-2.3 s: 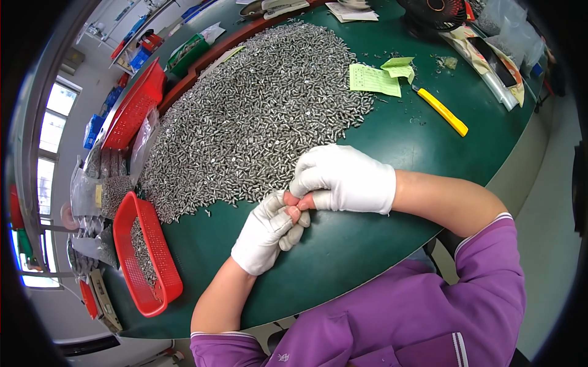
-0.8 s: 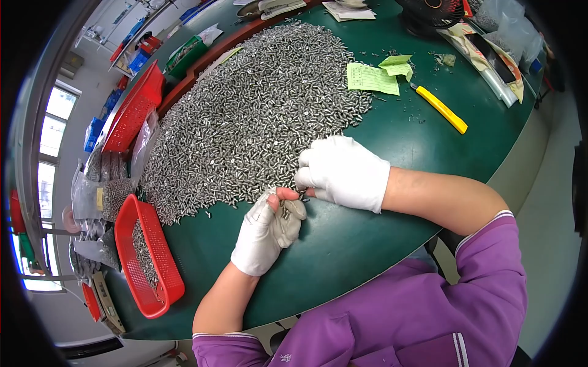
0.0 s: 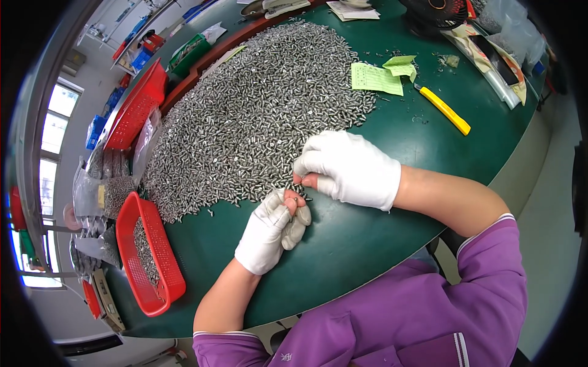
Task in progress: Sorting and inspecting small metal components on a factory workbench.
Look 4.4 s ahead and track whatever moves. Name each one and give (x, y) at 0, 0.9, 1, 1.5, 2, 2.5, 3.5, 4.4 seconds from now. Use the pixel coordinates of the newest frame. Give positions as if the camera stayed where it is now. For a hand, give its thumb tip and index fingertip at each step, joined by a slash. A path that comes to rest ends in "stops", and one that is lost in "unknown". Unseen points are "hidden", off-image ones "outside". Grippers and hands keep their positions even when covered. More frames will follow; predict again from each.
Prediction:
right hand: (307, 184)/(302, 176) (307, 189)/(309, 179) (302, 206)/(302, 191) (316, 172)/(315, 166) (308, 189)/(308, 178) (314, 165)/(311, 156) (308, 186)/(305, 178) (306, 185)/(302, 176)

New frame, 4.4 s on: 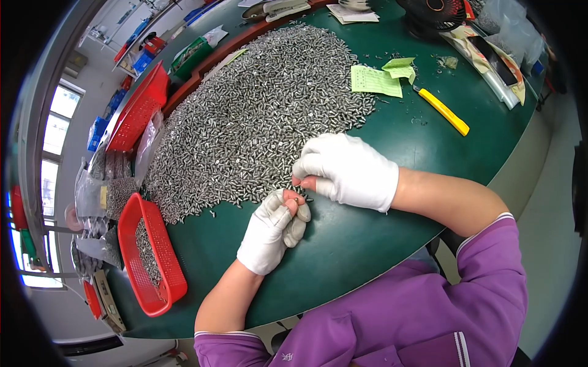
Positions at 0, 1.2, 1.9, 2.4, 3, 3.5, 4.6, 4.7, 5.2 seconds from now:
handful of small metal pins: (295, 211) (292, 217) (290, 217) (292, 214) (290, 213) (292, 216) (288, 213) (281, 212) (282, 212)
left hand: (290, 198)/(300, 204) (294, 199)/(305, 207) (284, 197)/(299, 199) (293, 201)/(298, 201) (284, 196)/(297, 199) (290, 200)/(299, 204) (284, 200)/(289, 204) (268, 193)/(284, 205) (279, 199)/(281, 196)
right hand: (307, 186)/(303, 177) (304, 209)/(302, 196) (329, 171)/(332, 166) (311, 179)/(306, 171) (319, 177)/(319, 168) (311, 192)/(309, 181) (301, 195)/(301, 183) (308, 181)/(310, 168) (320, 175)/(313, 170)

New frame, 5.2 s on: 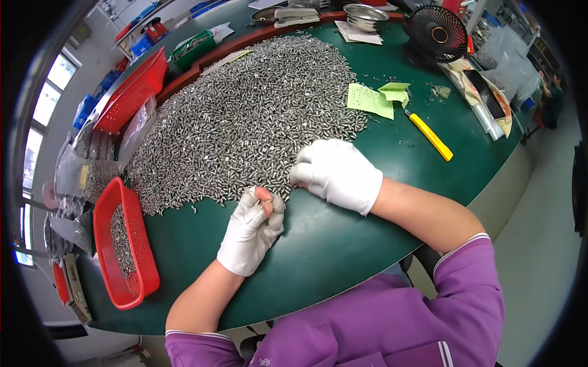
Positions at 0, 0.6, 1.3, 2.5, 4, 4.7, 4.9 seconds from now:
left hand: (264, 202)/(266, 199) (269, 208)/(271, 202) (273, 202)/(284, 211) (275, 206)/(279, 204) stops
right hand: (305, 183)/(299, 178) (309, 190)/(308, 182) (299, 180)/(295, 173) (291, 199)/(289, 188) (293, 196)/(294, 183) (303, 176)/(300, 170) (303, 182)/(303, 175)

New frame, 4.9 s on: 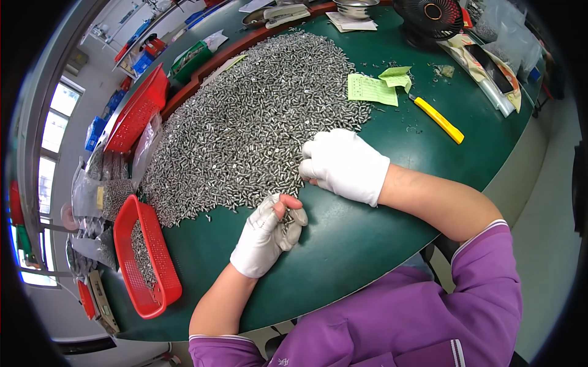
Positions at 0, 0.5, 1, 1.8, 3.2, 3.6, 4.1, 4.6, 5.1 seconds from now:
right hand: (313, 181)/(312, 173) (297, 208)/(294, 197) (311, 187)/(310, 178) (314, 177)/(307, 173) (300, 201)/(299, 188) (310, 186)/(308, 176) (317, 187)/(317, 181) (297, 209)/(293, 198) (308, 187)/(304, 180)

